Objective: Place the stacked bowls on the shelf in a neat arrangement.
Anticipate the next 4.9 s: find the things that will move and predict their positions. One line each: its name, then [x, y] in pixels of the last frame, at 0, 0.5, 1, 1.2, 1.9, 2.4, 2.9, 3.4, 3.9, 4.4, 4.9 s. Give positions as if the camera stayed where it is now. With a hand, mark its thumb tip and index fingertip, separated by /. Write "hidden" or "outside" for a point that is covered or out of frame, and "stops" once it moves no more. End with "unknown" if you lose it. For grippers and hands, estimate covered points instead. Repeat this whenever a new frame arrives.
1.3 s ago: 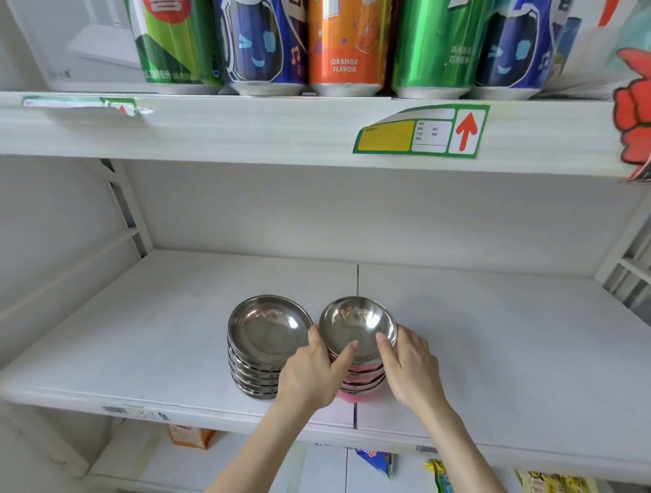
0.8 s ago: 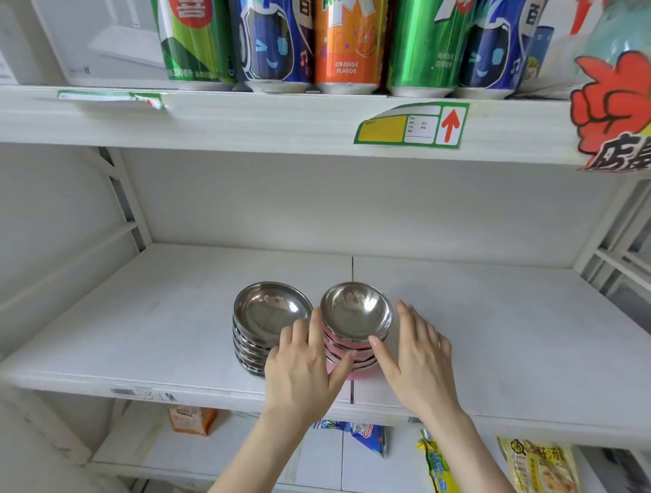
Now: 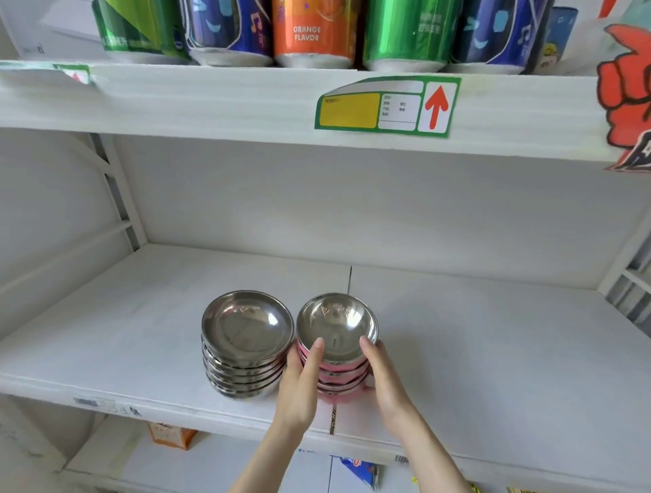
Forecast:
stack of pink bowls with steel interiors: [337, 343] [384, 355] [559, 415] [637, 411] outside outside stops
left hand: [324, 333]/[315, 324] [375, 357]/[374, 345] [602, 434]/[572, 414] outside outside outside outside [617, 457]/[551, 392] [359, 407]/[329, 362] [200, 358]/[194, 323] [211, 316]/[228, 299]
right hand: [354, 337]/[348, 335] [426, 362]/[405, 340] outside/[604, 406] outside outside outside outside outside [437, 423]/[459, 368] [261, 361]/[313, 326] [274, 340]/[277, 339]

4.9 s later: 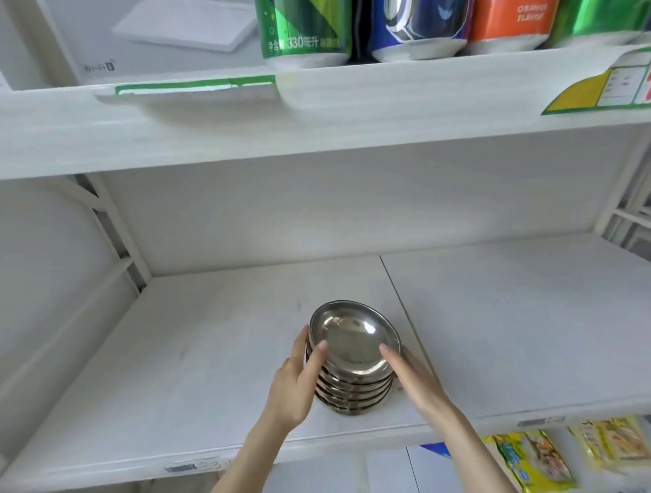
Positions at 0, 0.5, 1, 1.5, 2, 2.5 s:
stack of stainless steel bowls: [352, 355] [359, 365] [441, 351] [562, 323] [633, 303] [646, 301]
left hand: [326, 338]/[316, 317] [329, 356]/[327, 333] [429, 342]/[416, 317] [586, 313]/[550, 294] outside/[616, 268] outside/[629, 269]
right hand: [380, 346]/[375, 344] [388, 360]/[382, 354] [478, 343]/[465, 337] [609, 310]/[586, 307] outside outside

